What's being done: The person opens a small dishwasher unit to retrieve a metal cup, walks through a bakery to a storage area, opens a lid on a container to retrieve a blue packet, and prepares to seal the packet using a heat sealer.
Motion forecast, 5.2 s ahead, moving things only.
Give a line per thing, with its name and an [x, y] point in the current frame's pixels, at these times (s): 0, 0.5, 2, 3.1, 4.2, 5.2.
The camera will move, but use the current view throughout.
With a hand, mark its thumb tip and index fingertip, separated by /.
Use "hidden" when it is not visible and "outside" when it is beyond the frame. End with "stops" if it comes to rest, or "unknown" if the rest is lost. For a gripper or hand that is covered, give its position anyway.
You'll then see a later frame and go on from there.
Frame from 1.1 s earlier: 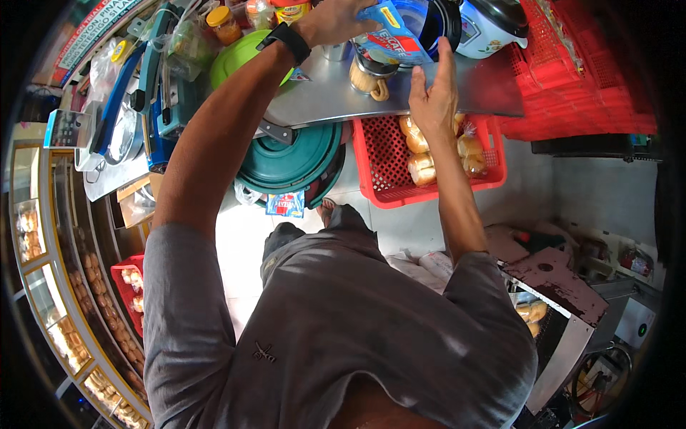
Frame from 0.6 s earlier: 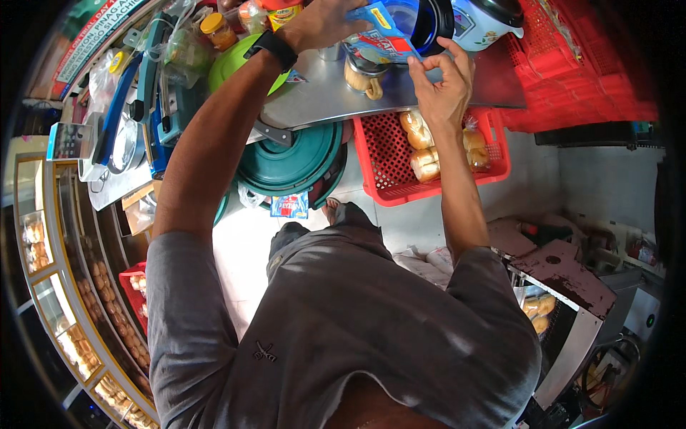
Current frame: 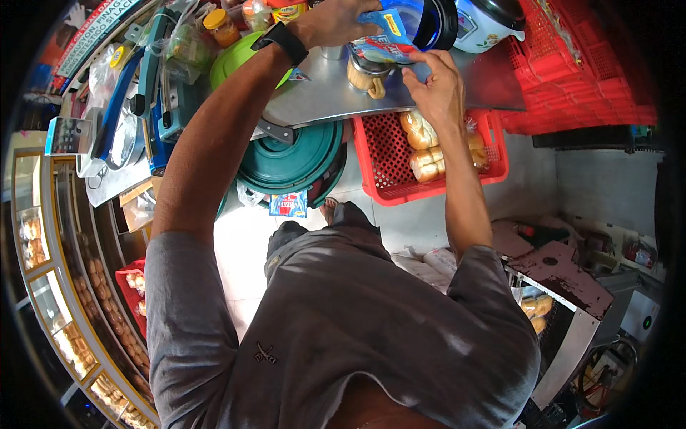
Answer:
blue and red packet: [384, 41] [387, 46] [395, 35] [428, 82] hidden hidden
worn light gray door: [615, 189] [615, 189] [615, 189] [615, 189] [615, 189] [629, 194]
left hand: [376, 28]/[376, 9] [378, 34]/[380, 16] [331, 67]/[329, 46] [460, 236]/[462, 231] [626, 155]/[627, 153] [629, 150]/[631, 150]
right hand: [408, 70]/[416, 70] [409, 72]/[418, 73] [397, 50]/[405, 61] [495, 219]/[494, 218] [588, 182]/[586, 181] [625, 169]/[624, 171]

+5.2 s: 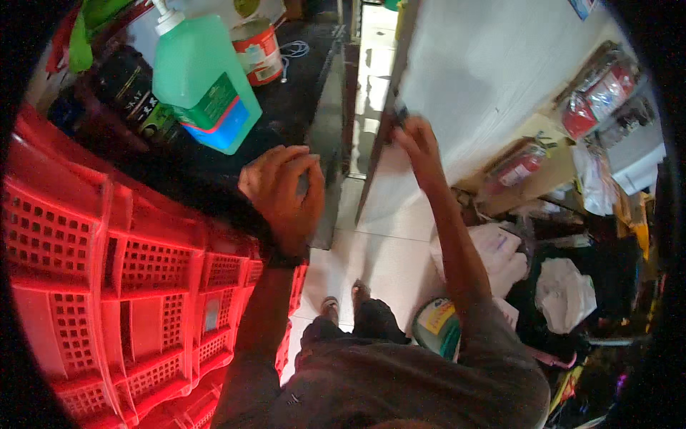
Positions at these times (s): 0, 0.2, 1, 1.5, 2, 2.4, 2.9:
worn light gray door: [477, 86] [565, 185] [543, 229] hidden hidden hidden hidden
left hand: [321, 172]/[319, 166] [446, 217]/[446, 208] [395, 171]/[391, 170] [413, 73]/[409, 75] [393, 52]/[389, 55] [407, 21]/[405, 22] [422, 11]/[422, 13]
right hand: [404, 132]/[411, 130] [537, 270]/[529, 252] [454, 237]/[448, 242] [469, 141]/[467, 144] [422, 20]/[422, 21] [427, 16]/[427, 18] [438, 10]/[438, 13]

